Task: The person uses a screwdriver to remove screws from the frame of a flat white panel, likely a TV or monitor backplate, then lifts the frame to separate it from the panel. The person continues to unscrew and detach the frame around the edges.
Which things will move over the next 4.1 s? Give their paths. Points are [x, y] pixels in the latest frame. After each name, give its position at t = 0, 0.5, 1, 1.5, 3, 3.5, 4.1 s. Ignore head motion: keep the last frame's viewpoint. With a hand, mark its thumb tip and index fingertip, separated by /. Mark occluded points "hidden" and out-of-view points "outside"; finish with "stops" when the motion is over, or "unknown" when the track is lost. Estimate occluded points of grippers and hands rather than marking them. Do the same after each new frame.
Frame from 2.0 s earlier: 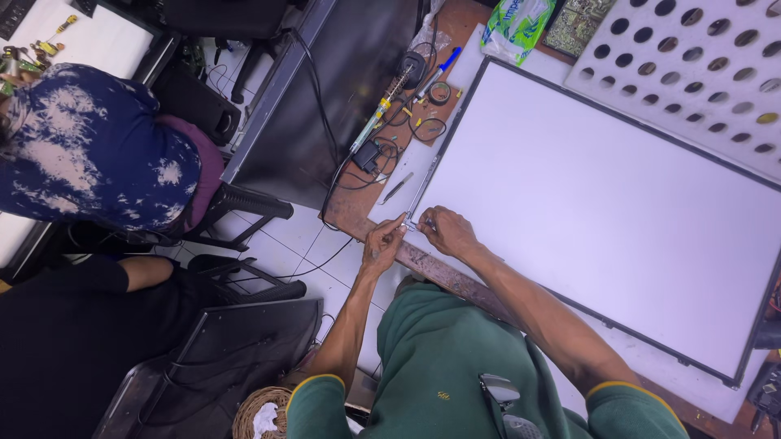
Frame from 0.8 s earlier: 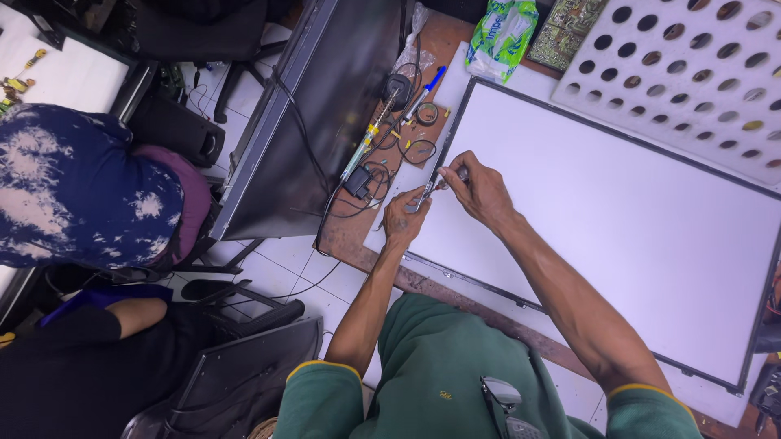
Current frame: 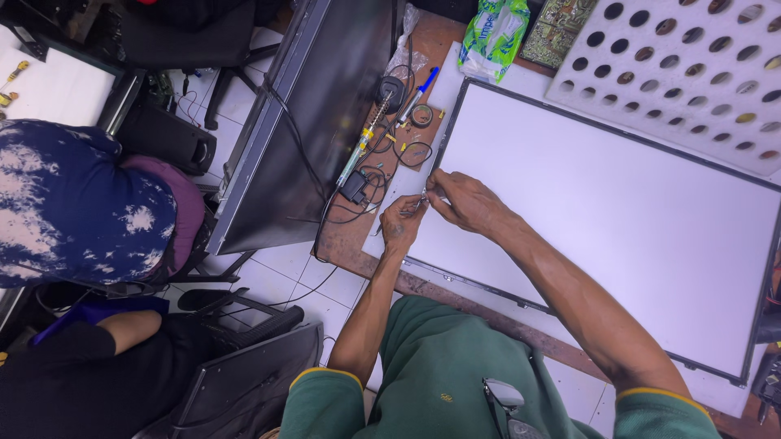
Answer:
right hand: [429, 196]/[436, 192] [431, 198]/[440, 190] [429, 202]/[418, 181] [435, 192]/[434, 180] [436, 204]/[429, 188] [439, 200]/[438, 186] [441, 197]/[442, 185]

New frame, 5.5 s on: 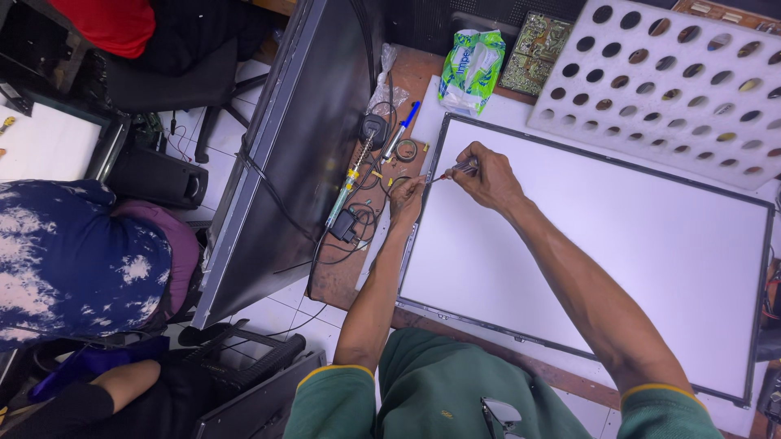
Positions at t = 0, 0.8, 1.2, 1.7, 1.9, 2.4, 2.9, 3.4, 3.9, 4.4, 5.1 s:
screwdriver with clear handle and red collar: [458, 169] [441, 172] [439, 175] [441, 177] [442, 180] [447, 188] [458, 187] [458, 182] [457, 181] [447, 179] [431, 184]
left hand: [422, 183]/[427, 176] [421, 184]/[426, 177] [421, 184]/[426, 177] [422, 187]/[423, 175] [428, 191]/[429, 180] [429, 184]/[427, 183] [437, 187]/[435, 182] [435, 196]/[423, 185] [435, 188]/[423, 183] stops
right hand: [453, 175]/[461, 165] [429, 168]/[451, 166] [434, 174]/[452, 176] [446, 179]/[450, 171] [443, 180]/[433, 173] [432, 171]/[461, 166] [459, 196]/[466, 185] [462, 190]/[470, 181] [463, 193]/[470, 184] [458, 184]/[458, 179] [433, 186]/[423, 154]

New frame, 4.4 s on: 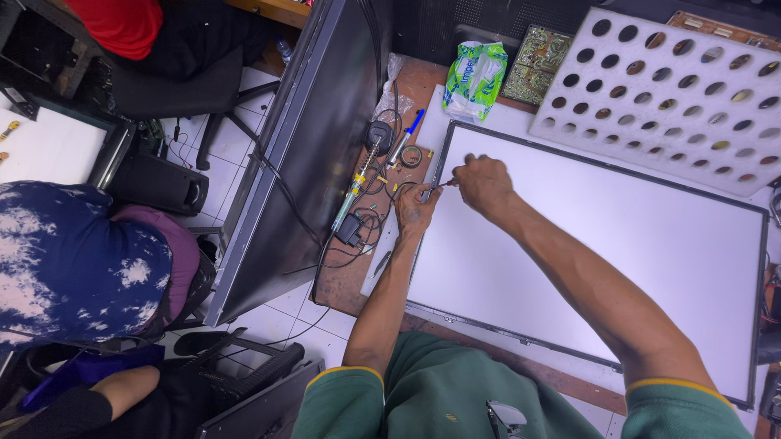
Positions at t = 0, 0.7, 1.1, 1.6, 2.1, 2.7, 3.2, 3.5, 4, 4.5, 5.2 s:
screwdriver with clear handle and red collar: [454, 182] [440, 186] hidden hidden hidden [465, 174] [549, 205] [548, 225] [610, 320] [624, 381] [609, 391]
left hand: [439, 190]/[430, 187] [437, 194]/[431, 185] [436, 191]/[432, 189] [430, 193]/[427, 191] [430, 193]/[425, 195] [437, 190]/[430, 190] [419, 187]/[413, 186] [425, 201]/[427, 197] [520, 304]/[524, 297] [539, 363]/[538, 347] [542, 367]/[532, 347]
right hand: [465, 187]/[465, 182] [442, 187]/[432, 157] [446, 189]/[440, 164] [436, 193]/[429, 172] [445, 187]/[445, 173] [477, 183]/[466, 161] [554, 205]/[566, 194] [551, 226]/[560, 216] [617, 322]/[623, 310] [624, 390]/[626, 374] [611, 399]/[611, 380]

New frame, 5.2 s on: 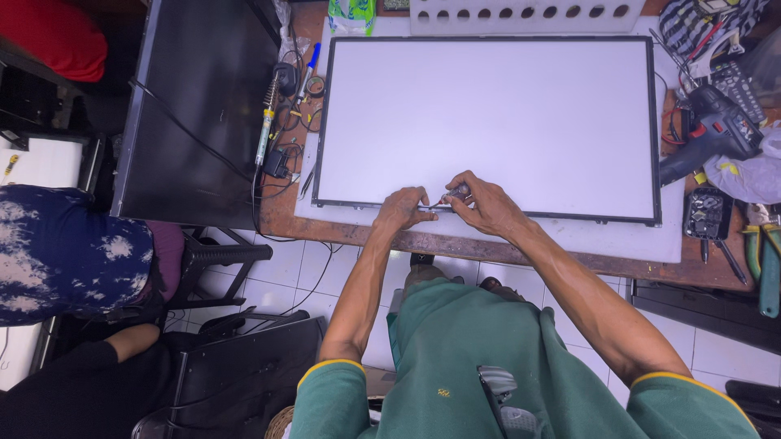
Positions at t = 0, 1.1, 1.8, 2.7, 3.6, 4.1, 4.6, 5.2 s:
screwdriver with clear handle and red collar: [450, 196] [441, 202] [440, 201] [473, 182] [574, 211] [673, 241] [676, 232] [737, 229]
left hand: [433, 219]/[424, 206] [431, 218]/[423, 204] [428, 222]/[423, 204] [446, 191]/[448, 202] [505, 222]/[506, 206] [511, 217]/[503, 208] [579, 227]/[575, 213] [619, 222]/[619, 208]
right hand: [451, 201]/[452, 188] [444, 208]/[440, 199] [444, 209]/[441, 199] [480, 191]/[482, 177] [577, 218]/[584, 207] [678, 251]/[692, 240] [680, 241]/[695, 232] [737, 230]/[758, 226]

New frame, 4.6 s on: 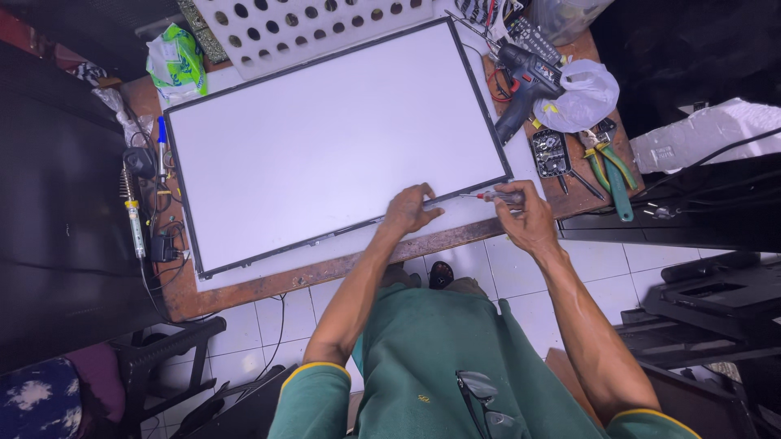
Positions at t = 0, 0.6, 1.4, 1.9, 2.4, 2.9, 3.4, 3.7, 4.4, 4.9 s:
screwdriver with clear handle and red collar: [492, 196] [542, 173] [563, 138] [555, 106] [537, 101] [533, 122] [534, 128] [531, 126] [534, 122] [533, 101]
left hand: [437, 212]/[431, 200] [467, 195]/[464, 182] [504, 182]/[497, 174] [505, 181]/[495, 174] [499, 184]/[496, 175] [510, 193]/[499, 179] [507, 156]/[495, 136] [506, 156]/[498, 138] [506, 154]/[493, 137] [495, 151]/[483, 139]
right hand: [498, 202]/[505, 191] [542, 175]/[556, 165] [564, 140]/[569, 129] [559, 110]/[563, 98] [542, 103]/[541, 92] [534, 130]/[525, 127] [541, 134]/[539, 124] [540, 131]/[541, 122] [542, 127]/[539, 116] [540, 104]/[539, 94]

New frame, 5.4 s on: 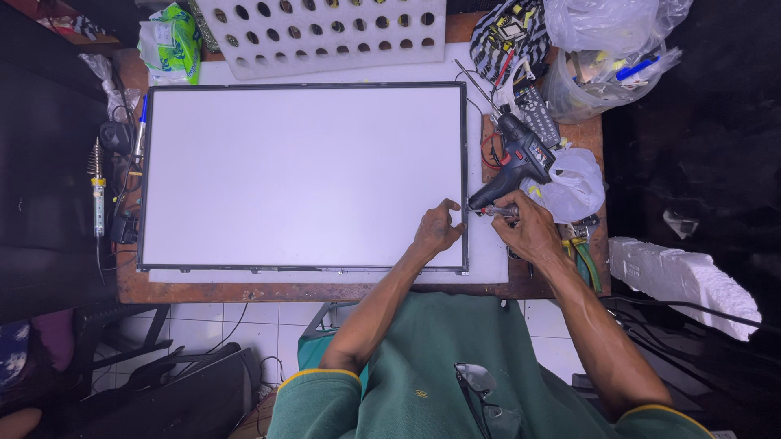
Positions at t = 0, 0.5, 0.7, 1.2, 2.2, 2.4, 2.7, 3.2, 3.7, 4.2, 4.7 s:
screwdriver with clear handle and red collar: [495, 211] [486, 212] [479, 211] [476, 214] hidden hidden hidden [470, 221] [468, 220] [474, 229] [488, 273]
left hand: [461, 229]/[456, 212] [460, 228]/[462, 213] [461, 227]/[464, 211] [462, 225]/[467, 210] [468, 215]/[466, 211] [471, 218]/[465, 208] [469, 214]/[462, 213] [466, 227]/[465, 211] [466, 226]/[465, 210] [465, 220]/[465, 214] [453, 220]/[460, 232]
right hand: [501, 216]/[501, 205] [488, 218]/[482, 212] [475, 215]/[475, 208] [479, 214]/[474, 200] [470, 226]/[466, 208] [470, 221]/[471, 204] [465, 218]/[471, 203] [475, 223]/[470, 201] [478, 224]/[467, 207] [489, 230]/[477, 220] [490, 274]/[485, 260]

